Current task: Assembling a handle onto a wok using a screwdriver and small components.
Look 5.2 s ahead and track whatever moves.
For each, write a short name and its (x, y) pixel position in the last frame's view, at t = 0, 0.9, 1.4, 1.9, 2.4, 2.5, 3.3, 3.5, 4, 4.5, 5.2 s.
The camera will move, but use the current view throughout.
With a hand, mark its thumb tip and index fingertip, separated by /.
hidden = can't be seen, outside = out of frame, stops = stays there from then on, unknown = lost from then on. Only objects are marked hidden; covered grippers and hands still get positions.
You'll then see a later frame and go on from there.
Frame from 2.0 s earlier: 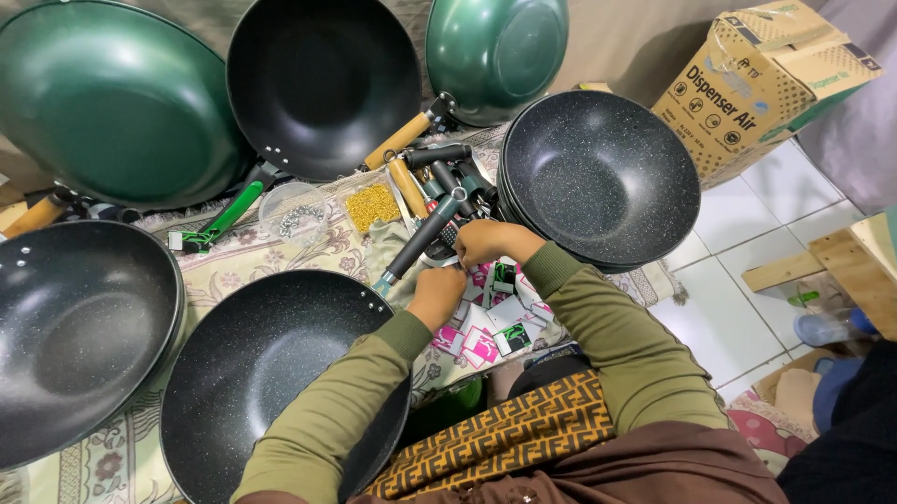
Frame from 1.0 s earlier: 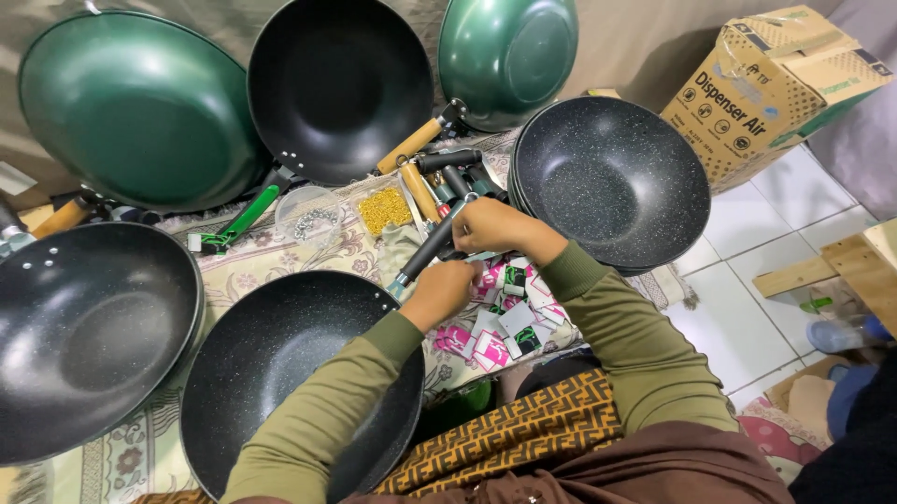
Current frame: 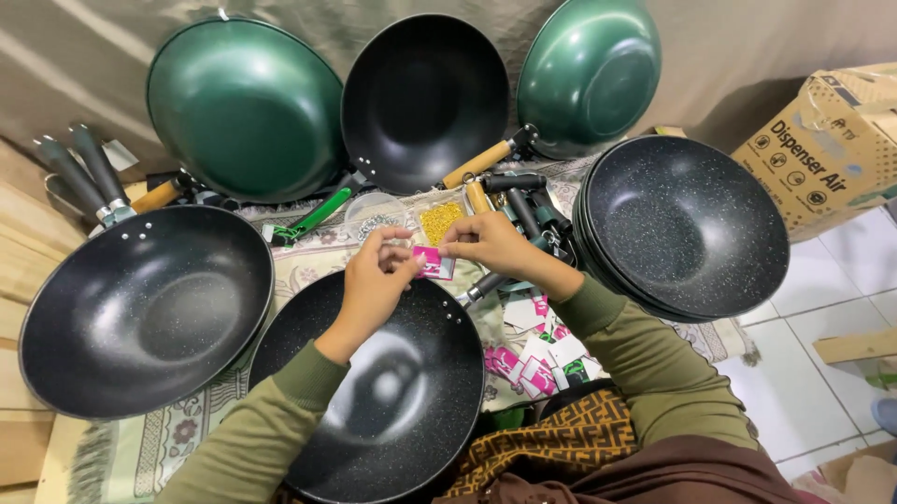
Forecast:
pink and white tag with string: (432, 262) (414, 283) (410, 281) (412, 278) (414, 281) (415, 281) (418, 279) (417, 276) (417, 274) (410, 276) (411, 278)
left hand: (422, 260)/(409, 239) (407, 294)/(402, 272) (409, 293)/(405, 276) (411, 293)/(405, 274) (418, 298)/(411, 277) (420, 298)/(413, 276) (416, 297)/(415, 278) (416, 295)/(413, 276) (416, 294)/(412, 275) (408, 286)/(407, 273) (414, 289)/(407, 267)
right hand: (441, 253)/(440, 250) (416, 269)/(412, 270) (415, 274)/(420, 276) (412, 275)/(429, 283) (417, 277)/(437, 288) (417, 279)/(436, 289) (414, 286)/(423, 289) (417, 281)/(422, 284) (416, 274)/(415, 280) (407, 277)/(405, 280) (405, 280)/(403, 287)

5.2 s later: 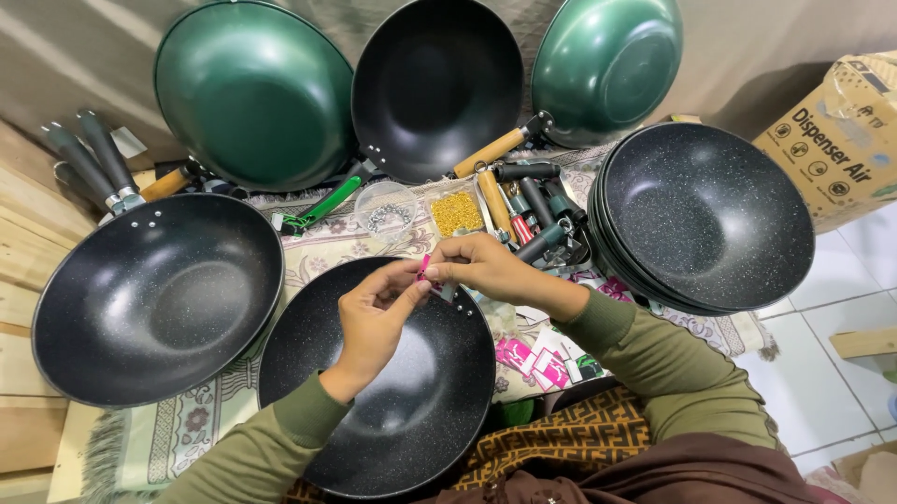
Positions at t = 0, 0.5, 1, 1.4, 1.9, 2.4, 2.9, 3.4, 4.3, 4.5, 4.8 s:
left hand: (430, 282)/(423, 260) (424, 284)/(426, 281) (416, 275)/(417, 275) (418, 276)/(417, 272) (417, 276)/(414, 261) (429, 283)/(413, 249) (428, 286)/(415, 257) (423, 285)/(415, 261) (423, 286)/(419, 264) stops
right hand: (422, 273)/(419, 280) (423, 285)/(426, 287) (426, 277)/(428, 275) (428, 269)/(425, 265) (426, 265)/(422, 262) (424, 267)/(421, 264) (421, 268)/(418, 262) (421, 271)/(419, 269) stops

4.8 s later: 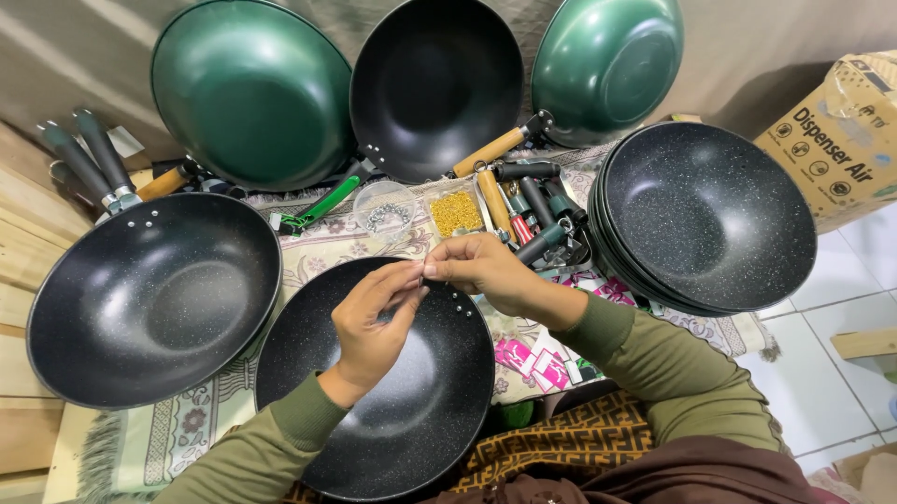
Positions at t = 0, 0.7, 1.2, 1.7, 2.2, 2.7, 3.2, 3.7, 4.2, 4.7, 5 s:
pink and white tag with string: (423, 270) (421, 266) (421, 268) (422, 265) (418, 274) (415, 276) (409, 280) (403, 271) (411, 280) (421, 275) (420, 281)
left hand: (423, 285)/(422, 267) (424, 285)/(414, 259) (427, 287)/(417, 261) (412, 283)/(415, 261) (418, 280)/(413, 271) (418, 282)/(412, 279) (401, 269)/(397, 276) (385, 258)/(382, 263) (394, 263)/(393, 267) (373, 257)/(379, 260) (374, 257)/(378, 263)

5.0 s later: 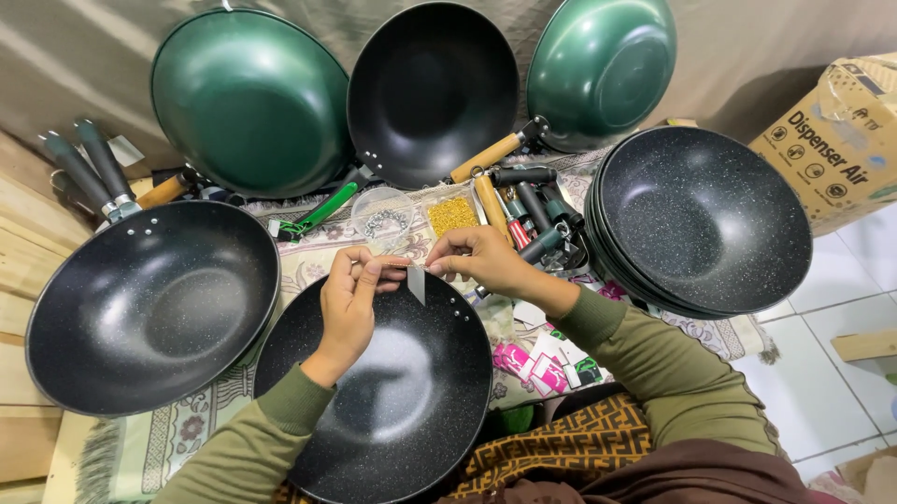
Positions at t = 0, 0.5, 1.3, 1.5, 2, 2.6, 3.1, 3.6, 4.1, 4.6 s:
black speckled wok with black handle: (373, 384) (373, 384) (366, 381) (363, 387) (345, 407) (328, 415) (329, 404) stops
pink and white tag with string: (416, 283) (423, 282) (498, 218) (500, 216) (489, 220) (482, 229) (471, 223) (469, 221) hidden hidden
left hand: (370, 258)/(375, 264) (399, 264)/(396, 273) (501, 307)/(477, 278) (488, 296)/(465, 286) (456, 293)/(428, 290) (422, 291)/(404, 257) (462, 233)/(450, 195) (458, 226)/(459, 196) (462, 224)/(459, 203) (467, 206)/(463, 210)
right hand: (430, 268)/(428, 260) (427, 268)/(423, 252) (493, 197)/(492, 187) (496, 191)/(496, 181) (484, 204)/(484, 197) (475, 205)/(481, 205) (460, 212)/(461, 206) stops

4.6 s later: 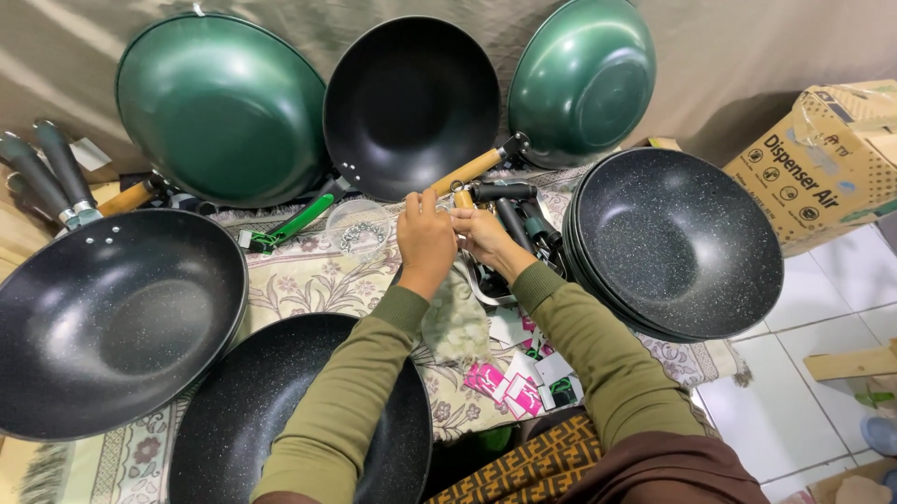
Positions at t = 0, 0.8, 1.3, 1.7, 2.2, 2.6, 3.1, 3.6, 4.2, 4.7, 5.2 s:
left hand: (447, 220)/(443, 224) (444, 219)/(436, 221) (440, 222)/(438, 218) (446, 227)/(442, 219) (444, 225)/(439, 223) (441, 217)/(435, 218) (443, 210)/(440, 208) (446, 210)/(443, 202) (443, 211)/(436, 192) stops
right hand: (443, 219)/(440, 214) (440, 225)/(436, 216) (442, 219)/(438, 212) (440, 221)/(437, 213) (440, 222)/(439, 217) (445, 221)/(443, 211) (448, 219)/(445, 204) (450, 210)/(451, 198) (444, 216)/(447, 201) (443, 218)/(445, 192) (442, 217)/(444, 202)

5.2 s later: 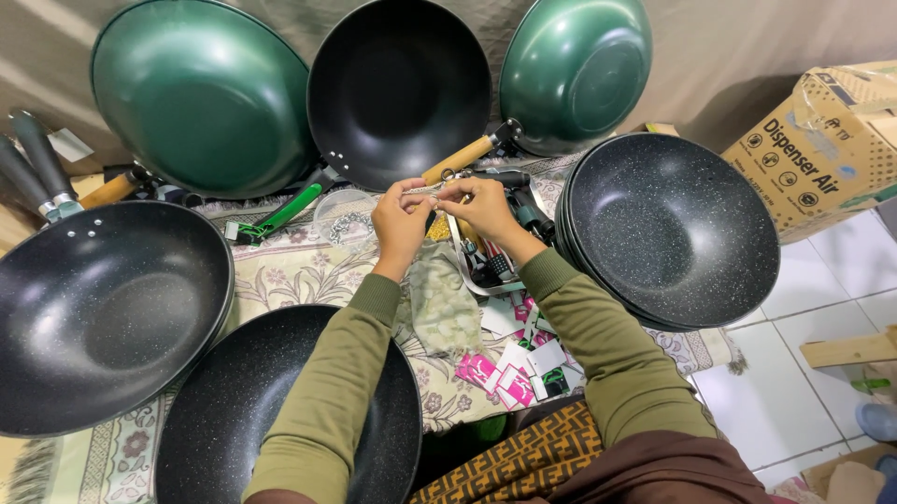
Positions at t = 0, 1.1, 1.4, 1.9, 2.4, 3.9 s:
left hand: (432, 203)/(425, 185) (434, 210)/(432, 190) (434, 201)/(437, 192) (448, 202)/(451, 187) (442, 204)/(457, 183) (436, 208)/(422, 186)
right hand: (436, 206)/(438, 192) (438, 206)/(440, 198) (438, 209)/(442, 202) (443, 205)/(445, 200) (440, 210)/(446, 209) (437, 205)/(435, 202)

